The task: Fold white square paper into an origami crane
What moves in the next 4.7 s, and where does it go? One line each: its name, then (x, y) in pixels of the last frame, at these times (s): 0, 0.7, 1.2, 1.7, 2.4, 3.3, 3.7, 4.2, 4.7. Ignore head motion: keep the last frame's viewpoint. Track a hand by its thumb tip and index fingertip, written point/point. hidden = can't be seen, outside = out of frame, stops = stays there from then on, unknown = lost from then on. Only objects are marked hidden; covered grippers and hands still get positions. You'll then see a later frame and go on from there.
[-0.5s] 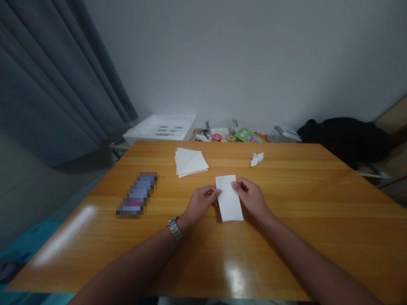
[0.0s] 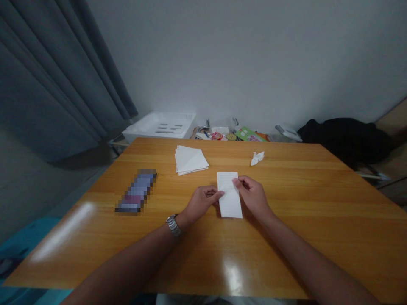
folded white paper: (230, 194) (224, 188) (227, 185) (225, 185) (225, 183) (227, 178) (227, 180) (226, 179) (223, 181)
left hand: (225, 193)/(222, 199) (219, 187)/(217, 193) (222, 188)/(221, 194) (220, 188)/(217, 195) (222, 191)/(219, 198) (222, 192)/(219, 199) (223, 193)/(219, 201) (219, 191)/(214, 200) (218, 190)/(213, 200)

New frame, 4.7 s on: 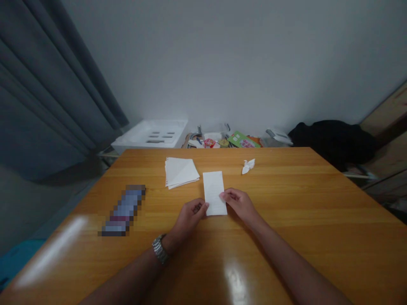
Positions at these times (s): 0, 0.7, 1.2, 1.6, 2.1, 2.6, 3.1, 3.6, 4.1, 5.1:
folded white paper: (215, 193) (217, 190) (216, 191) (216, 194) (212, 195) (215, 201) (212, 205) stops
left hand: (209, 202)/(206, 213) (211, 204)/(207, 202) (208, 208)/(211, 200) (207, 206)/(210, 200) (206, 202)/(205, 203) (210, 207)/(209, 205) (207, 207)/(206, 197) stops
right hand: (222, 193)/(222, 198) (224, 191)/(226, 198) (221, 192)/(223, 199) (220, 196)/(220, 201) (226, 200)/(221, 195) (221, 202)/(222, 206) (218, 205)/(215, 196) (217, 207)/(215, 199) (217, 204)/(216, 195) (218, 199)/(217, 200)

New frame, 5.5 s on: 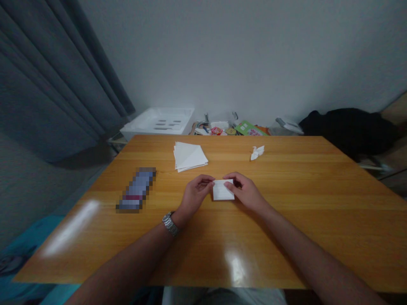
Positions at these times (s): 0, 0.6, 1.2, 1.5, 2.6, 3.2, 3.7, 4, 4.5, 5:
folded white paper: (223, 190) (223, 191) (223, 194) (223, 192) (220, 201) (225, 187) stops
left hand: (214, 183)/(213, 182) (215, 183)/(215, 181) (217, 185)/(216, 181) (217, 184)/(214, 185) (219, 189)/(218, 190) (217, 184)/(217, 186) (217, 185)/(213, 185) (217, 186)/(214, 188) (215, 184)/(211, 185) (214, 182)/(213, 180)
right hand: (226, 184)/(224, 181) (226, 184)/(224, 182) (225, 186)/(224, 188) (225, 185)/(225, 187) (222, 192)/(222, 195) (229, 180)/(229, 182) stops

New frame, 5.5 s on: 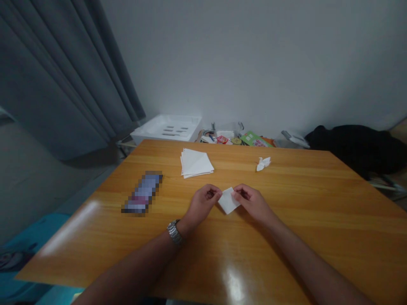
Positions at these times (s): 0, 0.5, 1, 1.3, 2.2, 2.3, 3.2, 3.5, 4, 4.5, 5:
folded white paper: (229, 201) (232, 199) (220, 203) (222, 208) (225, 204) (225, 205) (227, 203) (229, 204) (230, 206) (230, 203) (227, 200)
left hand: (222, 193)/(220, 195) (223, 192)/(221, 194) (218, 187)/(216, 190) (222, 193)/(221, 195) (224, 193)/(221, 198) (223, 193)/(221, 198) (222, 194)/(218, 201) (224, 196)/(220, 202) (225, 197)/(223, 200) (226, 207)/(231, 202) (225, 208)/(227, 201)
right hand: (232, 193)/(231, 195) (236, 188)/(235, 193) (228, 197)/(229, 203) (226, 199)/(224, 202) (230, 196)/(229, 200) (230, 195)/(230, 200) (233, 193)/(232, 197) (231, 194)/(230, 197) (231, 193)/(231, 197) (231, 193)/(230, 193) (233, 205)/(229, 197)

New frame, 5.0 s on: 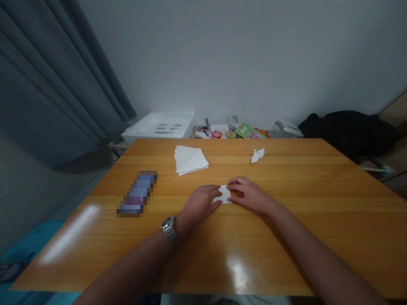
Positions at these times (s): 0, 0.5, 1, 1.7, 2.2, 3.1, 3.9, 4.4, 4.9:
folded white paper: (223, 194) (221, 197) (221, 198) (223, 188) (219, 184) (222, 187) (222, 186) (217, 182) (218, 183)
right hand: (230, 198)/(225, 191) (229, 199)/(226, 200) (226, 194)/(226, 195) (234, 186)/(227, 184) (233, 190)/(228, 192) (231, 183)/(234, 183) (230, 183)/(234, 183) (230, 192)/(225, 180) (239, 179)/(234, 173)

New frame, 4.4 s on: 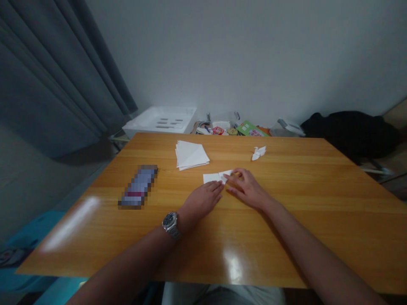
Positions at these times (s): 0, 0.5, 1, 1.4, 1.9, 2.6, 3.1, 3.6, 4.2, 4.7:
folded white paper: (217, 178) (218, 179) (217, 179) (214, 178) (217, 179) (223, 193) (220, 195) (222, 197) (223, 198) (229, 199)
left hand: (223, 195)/(225, 186) (222, 196)/(225, 187) (223, 197)/(225, 189) (219, 191)/(221, 184) (218, 188)/(218, 187) (222, 182)/(222, 180) (219, 180)/(219, 180) (219, 181)/(217, 183) (217, 178)/(214, 184) (222, 184)/(219, 188)
right hand: (230, 189)/(224, 177) (239, 176)/(234, 170) (233, 187)/(225, 179) (232, 187)/(227, 182) (230, 185)/(226, 183) (226, 185)/(224, 188) (222, 190)/(221, 193) (222, 190)/(220, 192) (223, 190)/(221, 191) (225, 187)/(224, 190)

